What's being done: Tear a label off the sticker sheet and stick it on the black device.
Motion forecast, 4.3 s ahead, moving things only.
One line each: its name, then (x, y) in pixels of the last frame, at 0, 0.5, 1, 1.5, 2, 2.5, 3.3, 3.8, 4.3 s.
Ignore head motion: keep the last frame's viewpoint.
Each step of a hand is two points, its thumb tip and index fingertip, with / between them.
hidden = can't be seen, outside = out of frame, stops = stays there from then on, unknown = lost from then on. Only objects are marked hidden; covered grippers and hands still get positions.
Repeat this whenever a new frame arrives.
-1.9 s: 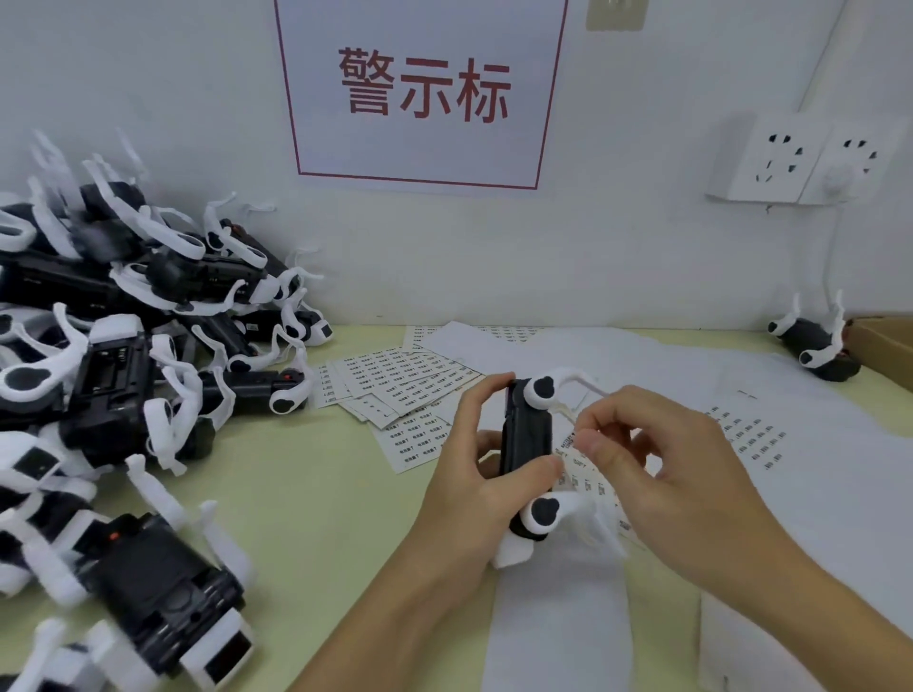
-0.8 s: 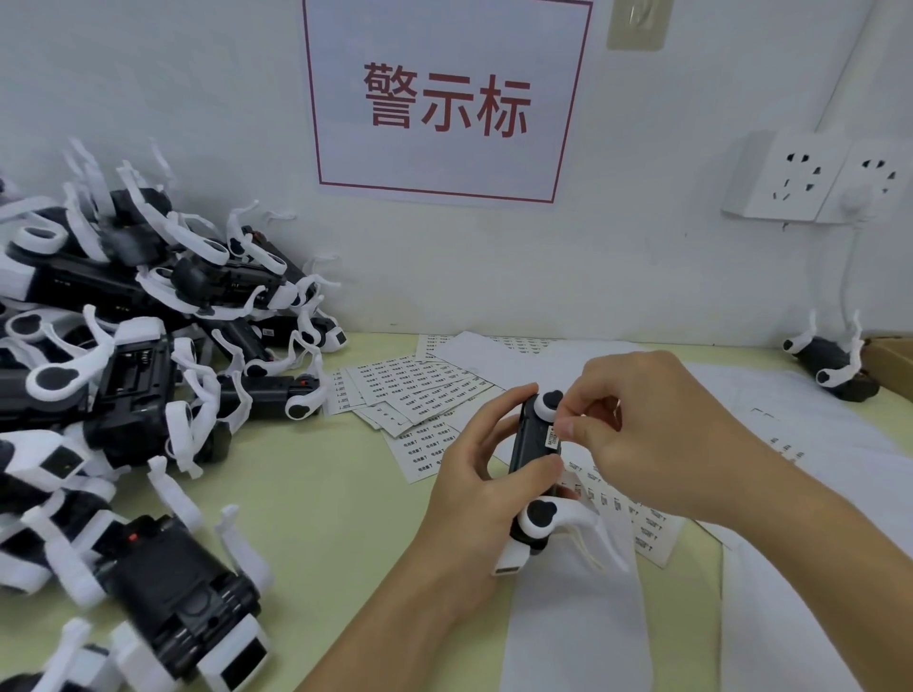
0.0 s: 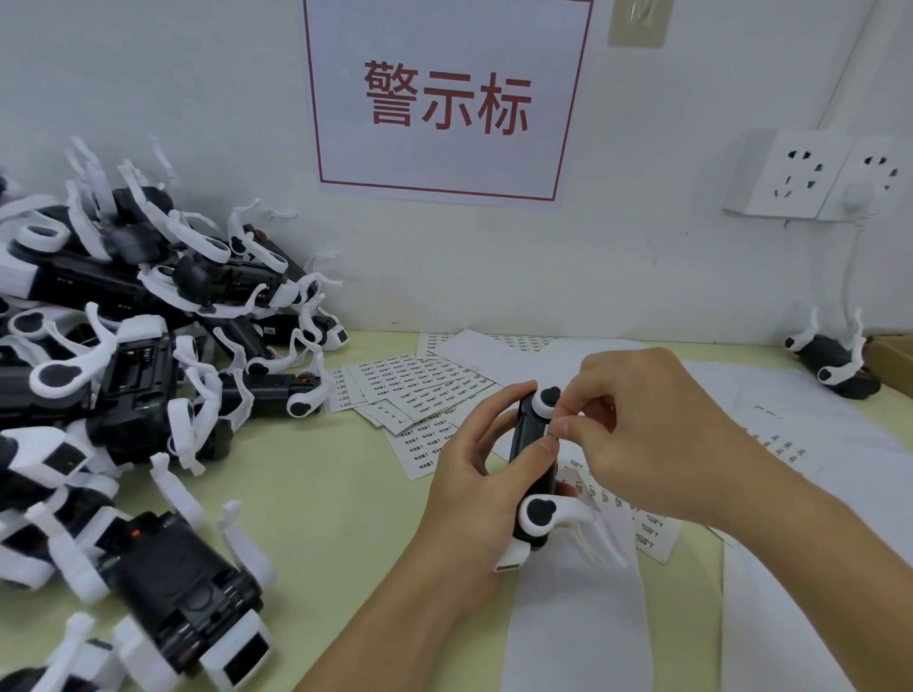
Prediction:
black toy robot dog with white legs: (534, 461) (533, 463) (535, 464) (525, 456) (519, 460) (522, 459) (539, 461) (559, 392) (638, 403)
small white label: (549, 435) (549, 437) (550, 438) (538, 431) (528, 425) hidden hidden (575, 373) (668, 402)
left hand: (562, 445)/(543, 382) (555, 446)/(546, 384) (554, 447)/(551, 387) (541, 441)/(528, 380) (519, 457)/(537, 388) (521, 454)/(531, 381) (562, 435)/(556, 413) (539, 428)/(527, 408) (604, 379)/(590, 394)
right hand: (553, 416)/(561, 445) (549, 417)/(551, 434) (564, 407)/(575, 416) (583, 433)/(510, 410) (595, 454)/(503, 431) (591, 436)/(506, 434) (544, 369)/(525, 391) (613, 325)/(582, 336) (708, 382)/(661, 378)

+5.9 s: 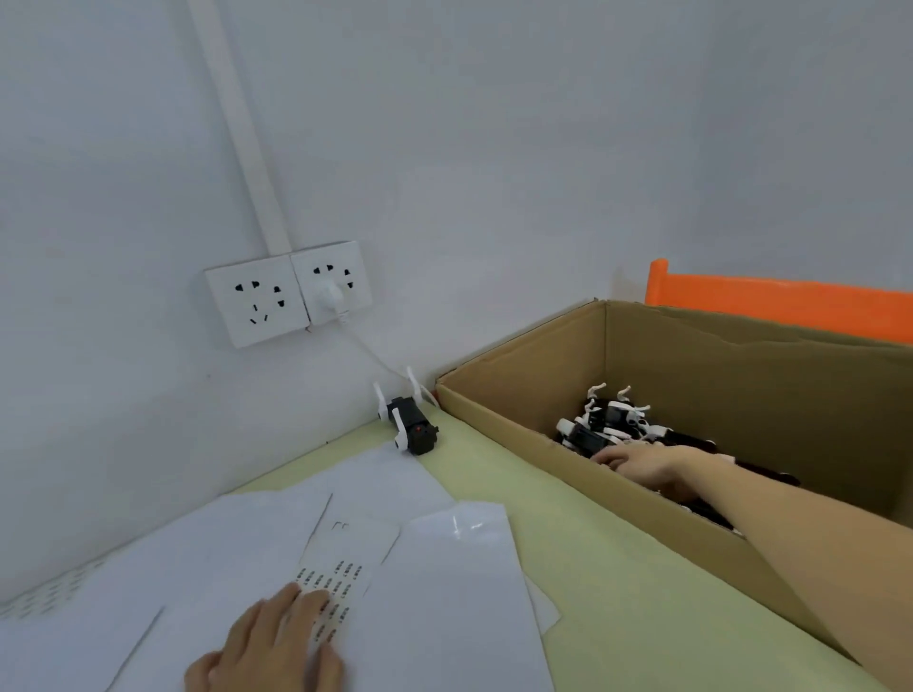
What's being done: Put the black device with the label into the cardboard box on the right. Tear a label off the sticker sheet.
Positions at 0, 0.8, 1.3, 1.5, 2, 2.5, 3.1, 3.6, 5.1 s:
left hand: (336, 675)/(339, 673) outside/(79, 682) outside outside outside outside outside outside outside
right hand: (610, 480)/(589, 467) (290, 659)/(228, 688) outside outside outside outside outside outside outside

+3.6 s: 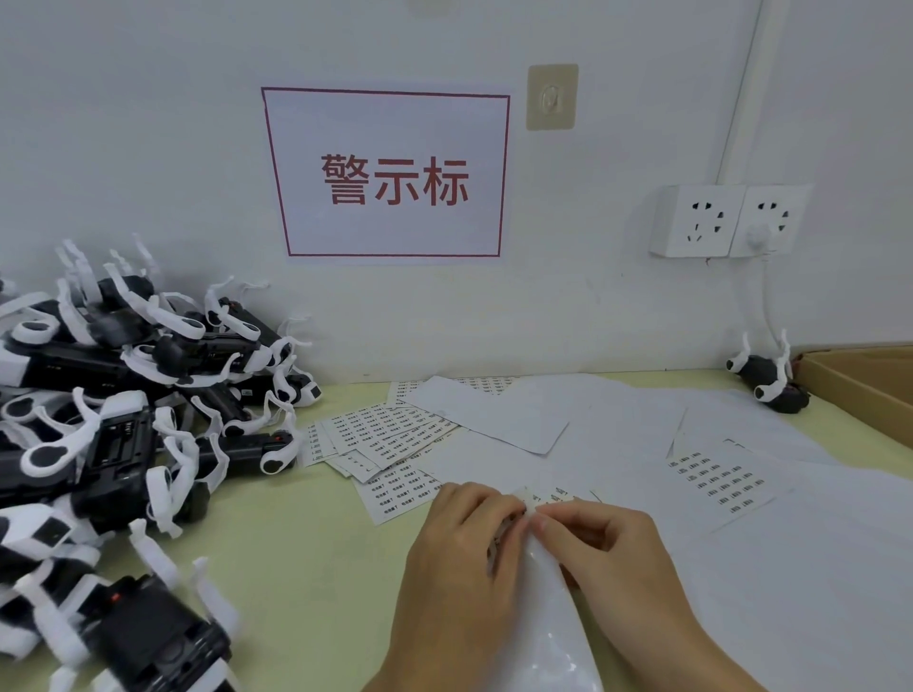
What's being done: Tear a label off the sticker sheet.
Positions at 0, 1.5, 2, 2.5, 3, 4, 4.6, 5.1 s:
left hand: (520, 521)/(524, 511) (522, 525)/(519, 540) (515, 518)/(529, 526) (509, 518)/(523, 529) (510, 521)/(507, 542) (499, 495)/(499, 508) (521, 515)/(528, 509) (492, 499)/(508, 513)
right hand: (529, 521)/(516, 524) (520, 534)/(495, 539) (527, 531)/(503, 541) (520, 531)/(498, 540) (515, 537)/(495, 519) (524, 519)/(509, 532) (544, 519)/(516, 500) (554, 542)/(490, 500)

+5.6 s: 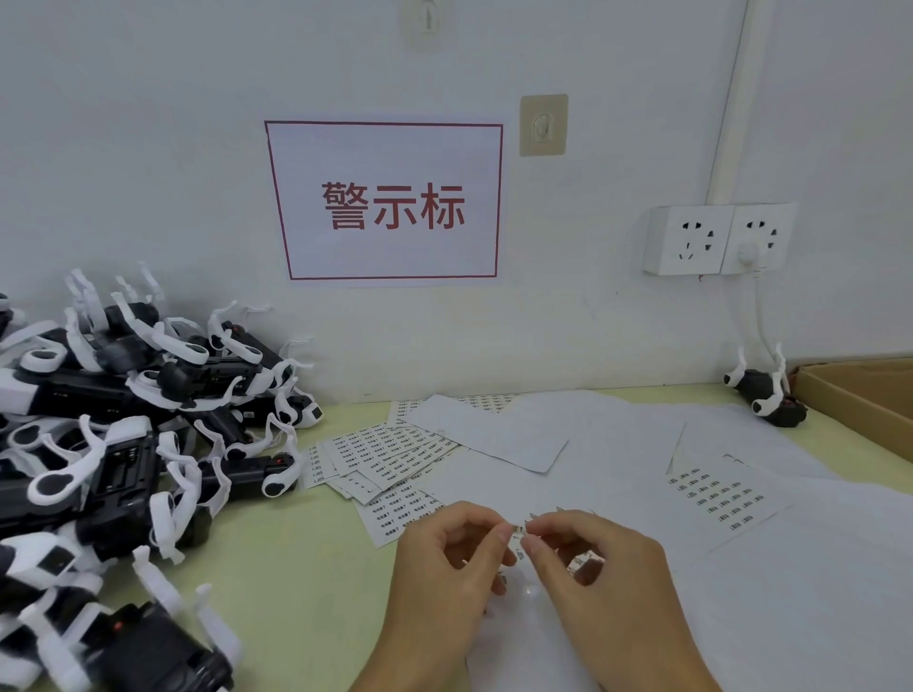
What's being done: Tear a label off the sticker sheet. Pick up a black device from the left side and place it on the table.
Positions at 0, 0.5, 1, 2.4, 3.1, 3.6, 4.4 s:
small white label: (519, 531) (529, 538) (532, 544) (548, 522) (548, 521) (547, 520) (648, 436)
black toy robot dog with white legs: (244, 477) (244, 477) (244, 477) (452, 469) (444, 465) (454, 439) (579, 486)
left hand: (507, 528)/(515, 540) (523, 537)/(533, 548) (418, 419)/(409, 415) (510, 503)/(461, 455) (427, 469)/(426, 470) (443, 442)/(452, 425) (547, 491)/(562, 423)
right hand: (522, 548)/(520, 547) (528, 554)/(527, 566) (535, 555)/(534, 570) (544, 529)/(547, 546) (545, 530)/(547, 545) (543, 534)/(544, 549) (578, 486)/(638, 432)

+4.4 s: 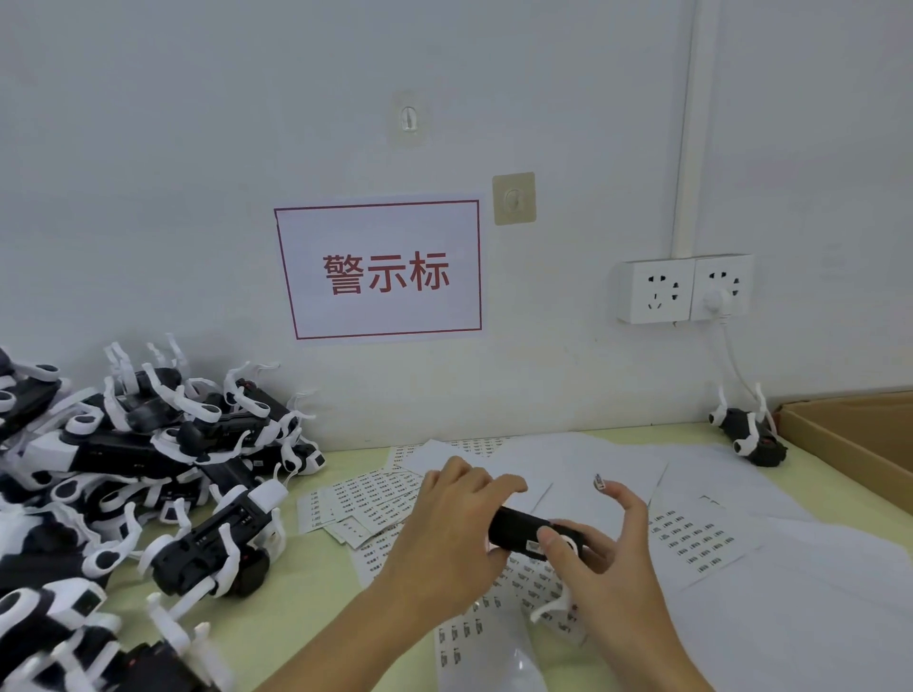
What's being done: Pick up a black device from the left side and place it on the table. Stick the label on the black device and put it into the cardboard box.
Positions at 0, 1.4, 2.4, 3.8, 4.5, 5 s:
small white label: (599, 484) outside hidden hidden hidden (553, 556)
black toy robot dog with white legs: (519, 534) outside outside hidden hidden hidden
left hand: (515, 535)/(528, 471) (729, 441)/(724, 423) outside unknown
right hand: (538, 531)/(590, 480) (866, 466)/outside outside unknown

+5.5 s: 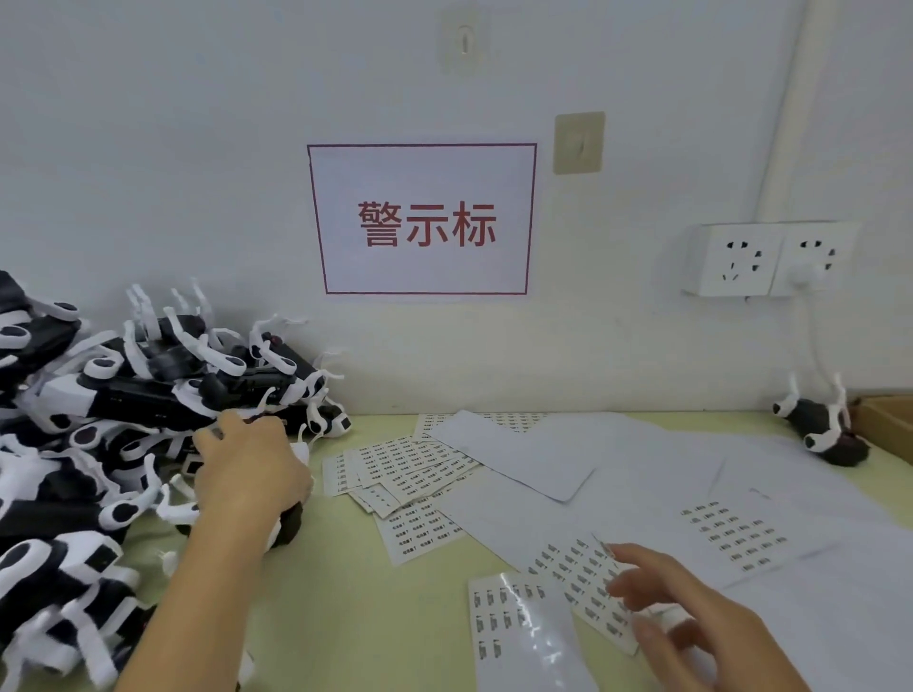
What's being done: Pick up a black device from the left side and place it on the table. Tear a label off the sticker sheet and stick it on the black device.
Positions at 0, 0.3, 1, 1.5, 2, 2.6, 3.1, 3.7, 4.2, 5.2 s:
small white label: (602, 544) (605, 545) (608, 544) (698, 477) (751, 486) (712, 498) (709, 496) (622, 546) (552, 500) (546, 514)
black toy robot dog with white legs: (245, 489) (243, 484) (316, 368) (575, 482) (624, 521) (623, 537) (542, 557) (543, 539) (553, 538) (551, 533)
left hand: (293, 478)/(272, 440) (272, 470)/(279, 444) (325, 349)/(300, 288) (584, 464)/(542, 442) (607, 496)/(553, 437) (657, 573)/(650, 532) (584, 562)/(568, 516) (547, 541)/(525, 466) (557, 535)/(531, 462) (551, 527)/(528, 464)
right hand: (635, 643)/(588, 575) (631, 629)/(605, 545) (633, 623)/(609, 552) (622, 635)/(690, 478) (699, 557)/(737, 476) (696, 526)/(697, 493) (706, 533)/(692, 498) (620, 555)/(616, 567) (553, 481)/(555, 504) (555, 486)/(540, 508)

